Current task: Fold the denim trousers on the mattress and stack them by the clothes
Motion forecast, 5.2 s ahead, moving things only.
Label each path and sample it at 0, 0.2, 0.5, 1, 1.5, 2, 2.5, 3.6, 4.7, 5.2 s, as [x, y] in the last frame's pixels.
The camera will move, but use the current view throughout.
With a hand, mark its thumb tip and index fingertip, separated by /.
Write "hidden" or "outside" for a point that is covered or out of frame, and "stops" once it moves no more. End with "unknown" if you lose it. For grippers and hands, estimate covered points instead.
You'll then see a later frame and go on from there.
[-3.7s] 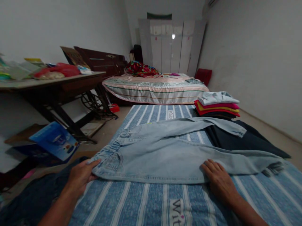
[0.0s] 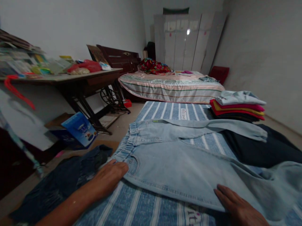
light blue denim trousers: [175, 154] [175, 154] [175, 154] [179, 147] [175, 144] stops
right hand: [235, 209]/[213, 193] [234, 210]/[212, 193] [233, 212]/[212, 192] [269, 195]/[258, 178] [299, 165]/[300, 165] outside unknown

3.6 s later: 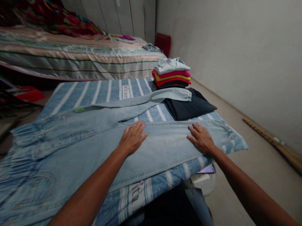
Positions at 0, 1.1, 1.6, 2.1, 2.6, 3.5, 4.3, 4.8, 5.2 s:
light blue denim trousers: [113, 137] [117, 134] [117, 135] [117, 135] [117, 135] [116, 137] [121, 145] stops
left hand: [146, 134]/[144, 126] [184, 141]/[181, 131] [184, 141]/[182, 131] [186, 143]/[182, 131] [186, 142]/[182, 130] [187, 143]/[182, 131] [159, 146]/[155, 137] [110, 156]/[105, 146] [91, 165]/[83, 154]
right hand: [188, 137]/[188, 128] [198, 121]/[197, 121] [197, 121]/[196, 121] [193, 119]/[193, 119] [192, 135]/[194, 126] [206, 132]/[210, 126] unknown

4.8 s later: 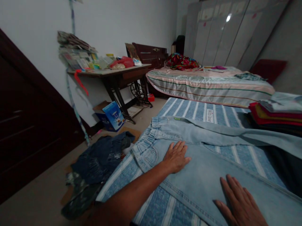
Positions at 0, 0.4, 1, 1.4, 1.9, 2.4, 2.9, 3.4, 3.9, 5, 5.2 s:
light blue denim trousers: [197, 156] [198, 156] [198, 158] [197, 159] [196, 160] [196, 158] [197, 155] [197, 149] [198, 149] [198, 153] [198, 152]
left hand: [191, 159]/[187, 147] [178, 156]/[174, 144] [175, 155]/[170, 145] [175, 155]/[170, 144] [173, 152]/[170, 146] [172, 148]/[170, 145] [170, 147]/[169, 140] [170, 146]/[169, 139] [182, 152]/[180, 142] stops
right hand: [217, 205]/[220, 182] [218, 205]/[218, 183] [218, 202]/[220, 181] [195, 195]/[195, 179] [162, 185]/[157, 174] [160, 184]/[155, 183] [157, 185]/[154, 183] [177, 167]/[184, 152] unknown

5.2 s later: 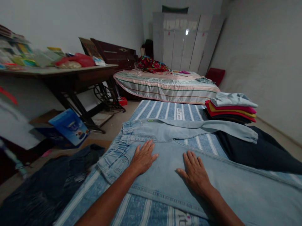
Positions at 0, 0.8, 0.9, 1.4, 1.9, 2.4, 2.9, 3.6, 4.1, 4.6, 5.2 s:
left hand: [156, 155]/[154, 146] [156, 157]/[153, 147] [156, 157]/[152, 146] [155, 158]/[151, 147] [148, 157]/[143, 148] [147, 157]/[142, 148] [143, 159]/[137, 150] unknown
right hand: [177, 170]/[184, 155] [190, 178]/[194, 161] [192, 178]/[194, 162] [198, 180]/[198, 166] [200, 181]/[198, 169] [198, 179]/[198, 168] [198, 179]/[198, 169] [202, 182]/[199, 172] unknown

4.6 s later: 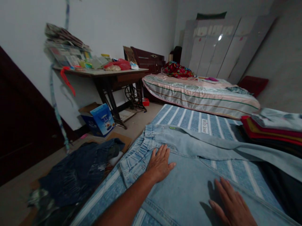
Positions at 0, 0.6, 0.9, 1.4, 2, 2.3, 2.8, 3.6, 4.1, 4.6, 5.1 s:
light blue denim trousers: [193, 168] [190, 163] [190, 163] [192, 164] [193, 164] [193, 164] [193, 164] [194, 163] [189, 161] [187, 159] [190, 163]
right hand: [212, 203]/[213, 184] [177, 174]/[179, 160] [170, 170]/[174, 155] stops

